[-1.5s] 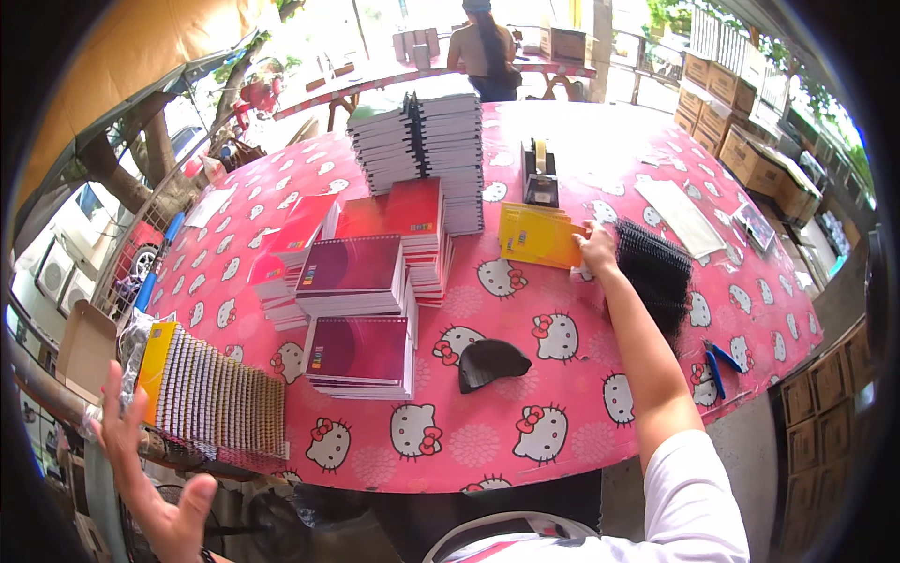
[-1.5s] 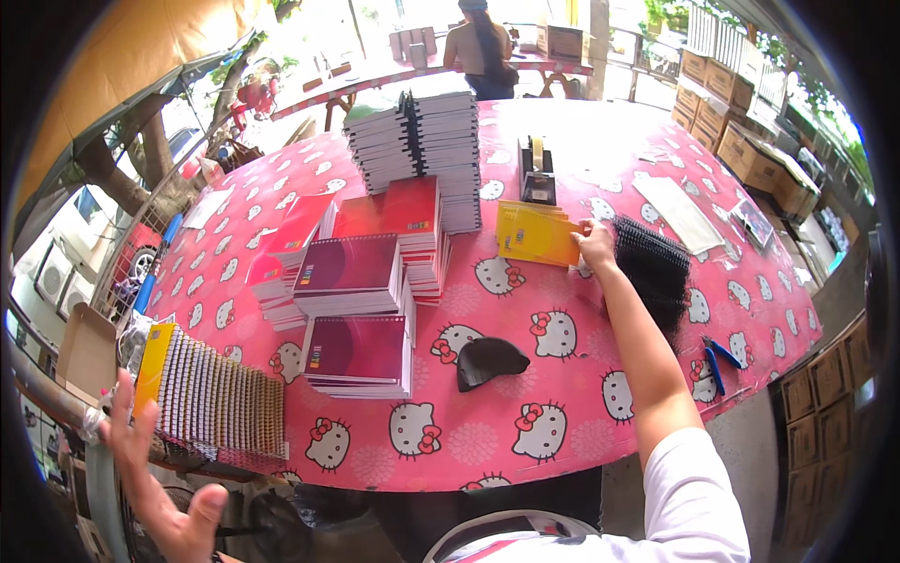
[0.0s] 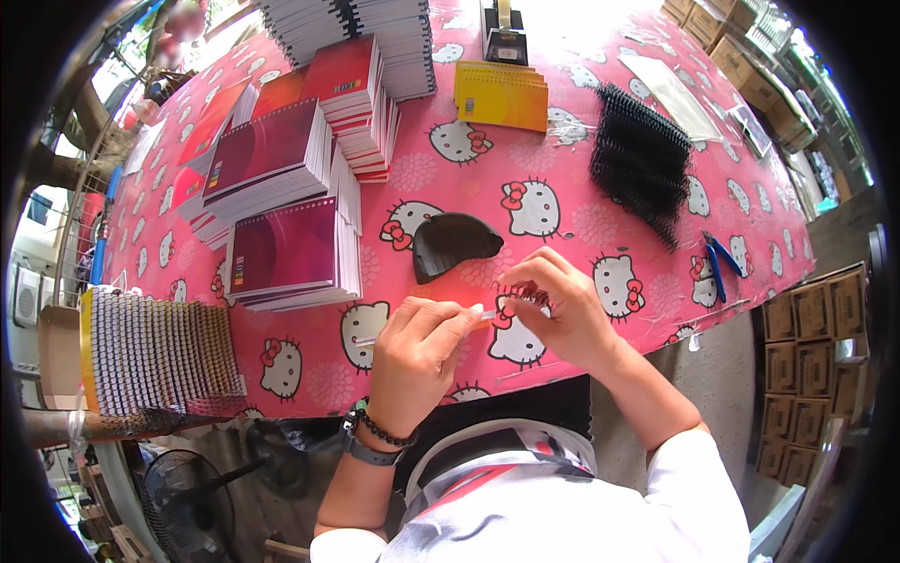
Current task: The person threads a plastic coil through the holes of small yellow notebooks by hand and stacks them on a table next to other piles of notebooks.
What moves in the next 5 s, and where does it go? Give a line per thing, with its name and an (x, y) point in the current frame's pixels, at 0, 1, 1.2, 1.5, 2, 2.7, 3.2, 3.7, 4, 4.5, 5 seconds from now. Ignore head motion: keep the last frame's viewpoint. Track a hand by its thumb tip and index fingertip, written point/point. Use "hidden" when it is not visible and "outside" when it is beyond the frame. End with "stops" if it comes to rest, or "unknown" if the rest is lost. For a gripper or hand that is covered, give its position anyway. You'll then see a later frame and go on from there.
small yellow notebook: (429, 328) (427, 338) (430, 341) (427, 349) (432, 347) (441, 339) (433, 343) (440, 340) (437, 337) (459, 337) (441, 333)
curved black rubber pad: (453, 243) (453, 243) (447, 244) (467, 244) (478, 263) (510, 275) (490, 303) (457, 318) (444, 329) (452, 268) (454, 244)
thin plastic binding coil: (520, 301) (515, 323) (517, 323) (539, 331) (550, 338) (532, 331) (513, 337) (495, 346) (484, 334) (469, 333) (442, 312)
left hand: (460, 329)/(477, 309) (494, 335)/(487, 317) (501, 338)/(486, 323) (501, 338)/(487, 327) (501, 348)/(487, 325) (461, 344)/(446, 324) (456, 347)/(432, 305) (445, 346)/(403, 327) (447, 342)/(406, 332) (454, 343)/(413, 324) (443, 331)/(412, 314)
right hand: (517, 308)/(504, 287) (511, 315)/(483, 271) (490, 258)/(474, 217) (501, 286)/(498, 251) (493, 306)/(478, 233) (546, 293)/(502, 279) (513, 332)/(490, 305) (508, 327)/(466, 307) (472, 331)/(446, 303) (454, 316)/(440, 260) (434, 327)/(418, 303)

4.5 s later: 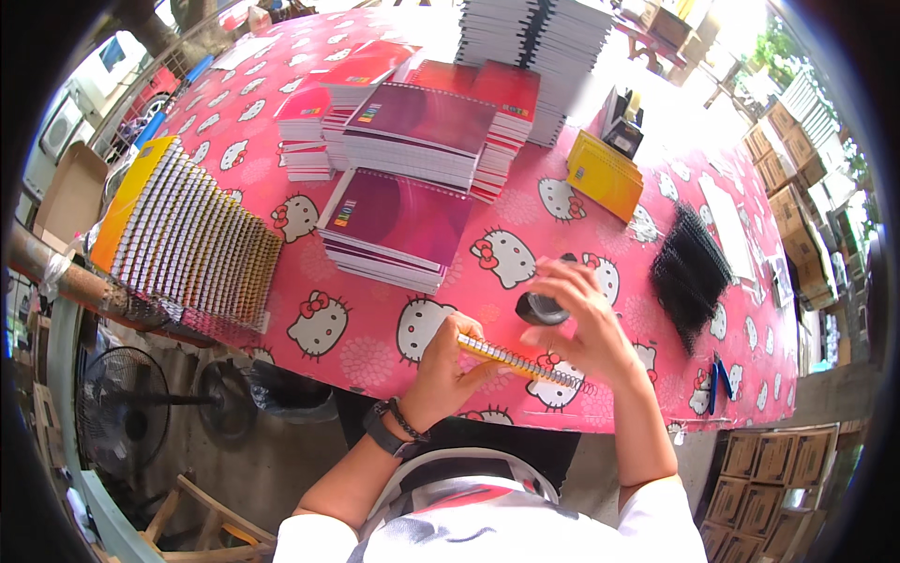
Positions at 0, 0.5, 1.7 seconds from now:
small yellow notebook: (512, 363) (515, 353) (482, 365)
curved black rubber pad: (544, 303) (551, 284) (551, 284)
thin plastic binding coil: (522, 363) (524, 335) (485, 345)
left hand: (505, 367)/(476, 337) (510, 352)/(492, 327) (479, 353)/(473, 346)
right hand: (520, 343)/(530, 292) (516, 346)/(517, 319) (492, 354)/(494, 334)

